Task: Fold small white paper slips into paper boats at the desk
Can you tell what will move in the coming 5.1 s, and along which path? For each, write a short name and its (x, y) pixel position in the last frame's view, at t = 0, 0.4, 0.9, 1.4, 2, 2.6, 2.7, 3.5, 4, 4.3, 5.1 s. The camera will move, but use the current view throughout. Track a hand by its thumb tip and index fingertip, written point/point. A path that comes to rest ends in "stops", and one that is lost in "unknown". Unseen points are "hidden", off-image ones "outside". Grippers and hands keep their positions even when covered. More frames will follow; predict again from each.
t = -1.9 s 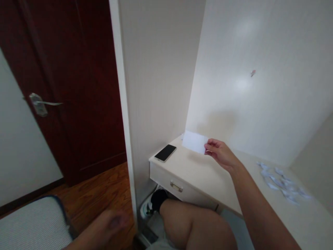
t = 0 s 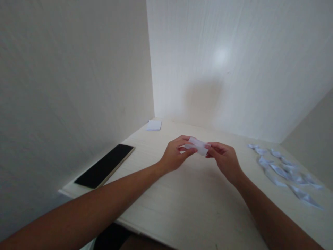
white paper slip: (198, 146) (196, 149) (195, 149) (198, 151) (197, 150) (194, 152) (194, 152) (197, 152) (198, 149) (197, 150) (184, 149)
left hand: (198, 150)/(197, 149) (198, 151)/(195, 144) (199, 151)/(194, 140) (196, 148)/(194, 143) (195, 148)/(193, 142) (199, 152)/(200, 145) (198, 152)/(200, 145) (199, 151)/(197, 141) (197, 148)/(194, 140) (195, 146)/(192, 139) (196, 144)/(193, 142)
right hand: (205, 145)/(204, 147) (205, 147)/(202, 148) (201, 151)/(202, 145) (203, 149)/(204, 145) (205, 147)/(208, 146) (202, 149)/(203, 154) (201, 149)/(203, 153) (203, 147)/(203, 144) (204, 148)/(204, 144) (203, 149)/(204, 146) (192, 153)/(194, 156)

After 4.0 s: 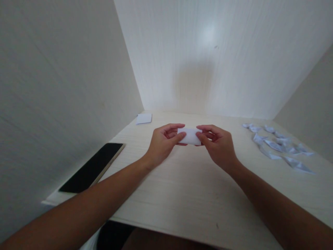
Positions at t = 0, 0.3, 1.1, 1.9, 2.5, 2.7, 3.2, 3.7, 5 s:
white paper slip: (190, 136) (189, 137) (174, 137) (175, 137) (183, 137) (184, 139) (183, 136) (184, 138) (185, 139)
left hand: (188, 134)/(185, 127) (186, 132)/(183, 126) (187, 130)/(184, 129) (195, 138)/(192, 139) (188, 135)/(186, 128) (189, 135)/(187, 130) (184, 131)/(184, 126) (187, 133)/(185, 129) (190, 134)/(187, 126)
right hand: (196, 133)/(196, 129) (194, 135)/(196, 132) (183, 140)/(186, 143) (181, 145)/(180, 145) (193, 135)/(194, 130) (193, 135)/(194, 131) (196, 136)/(193, 127) (193, 141)/(190, 131) (194, 135)/(197, 130)

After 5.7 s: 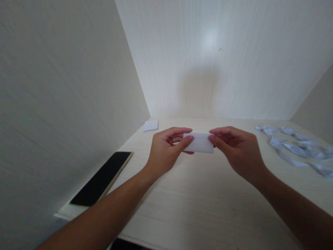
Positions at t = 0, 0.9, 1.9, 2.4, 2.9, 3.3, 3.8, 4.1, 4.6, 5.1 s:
white paper slip: (198, 142) (198, 142) (198, 140) (199, 142) (200, 142) (200, 142) (201, 147) (202, 152) (201, 159) (201, 163)
left hand: (197, 140)/(193, 132) (195, 138)/(190, 131) (196, 138)/(191, 132) (195, 139)/(192, 132) (196, 139)/(192, 131) (195, 138)/(191, 132) (197, 141)/(194, 136) (198, 146)/(197, 141) (200, 151)/(199, 151) (203, 155)/(202, 153)
right hand: (209, 138)/(209, 134) (209, 137)/(212, 141) (210, 135)/(211, 140) (209, 135)/(210, 131) (210, 136)/(210, 133) (209, 137)/(210, 133) (207, 140)/(205, 135) (205, 146)/(201, 144) (200, 152)/(200, 156) (202, 156)/(202, 162)

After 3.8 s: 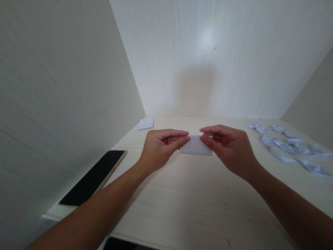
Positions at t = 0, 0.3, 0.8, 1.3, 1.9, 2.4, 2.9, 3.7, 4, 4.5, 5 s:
white paper slip: (196, 145) (197, 149) (196, 157) (196, 161) (195, 158) (195, 156) (186, 139) (187, 138) (187, 147) (200, 141) (200, 147)
left hand: (191, 139)/(189, 134) (192, 144)/(191, 139) (194, 149)/(194, 149) (197, 152)/(197, 151) (197, 150)/(195, 141) (194, 146)/(191, 141) (181, 129)/(177, 125) (180, 129)/(178, 126) (189, 137)/(185, 128) (197, 155)/(196, 135) (194, 156)/(197, 144)
right hand: (201, 137)/(199, 133) (199, 143)/(195, 142) (195, 150)/(195, 154) (197, 154)/(197, 160) (196, 154)/(199, 161) (196, 152)/(196, 159) (197, 140)/(198, 132) (196, 141)/(197, 132) (190, 147)/(188, 147) (200, 143)/(204, 135) (202, 150)/(201, 136)

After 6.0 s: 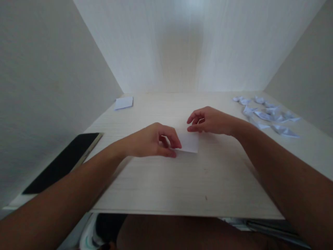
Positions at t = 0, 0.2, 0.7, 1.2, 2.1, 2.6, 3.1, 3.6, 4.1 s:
white paper slip: (186, 141) (184, 154) (186, 155) (181, 150) (180, 151) (180, 151) stops
left hand: (177, 158)/(179, 152) (175, 182)/(185, 168) (182, 159)/(192, 141) (177, 162)/(187, 155) (174, 159)/(183, 157) (172, 161)/(182, 158) (162, 164)/(171, 158) unknown
right hand: (188, 132)/(189, 127) (189, 140)/(191, 129) (195, 141)/(192, 147) (192, 153)/(188, 158) (193, 156)/(184, 154) (193, 155)/(185, 155) (195, 158)/(186, 157) (195, 157)/(189, 158) (195, 159)/(189, 158)

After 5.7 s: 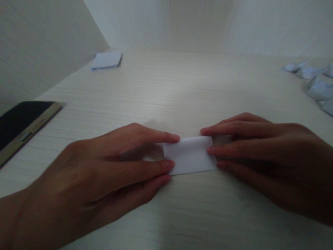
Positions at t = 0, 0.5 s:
right hand: (223, 167)/(212, 171) (218, 160)/(208, 164)

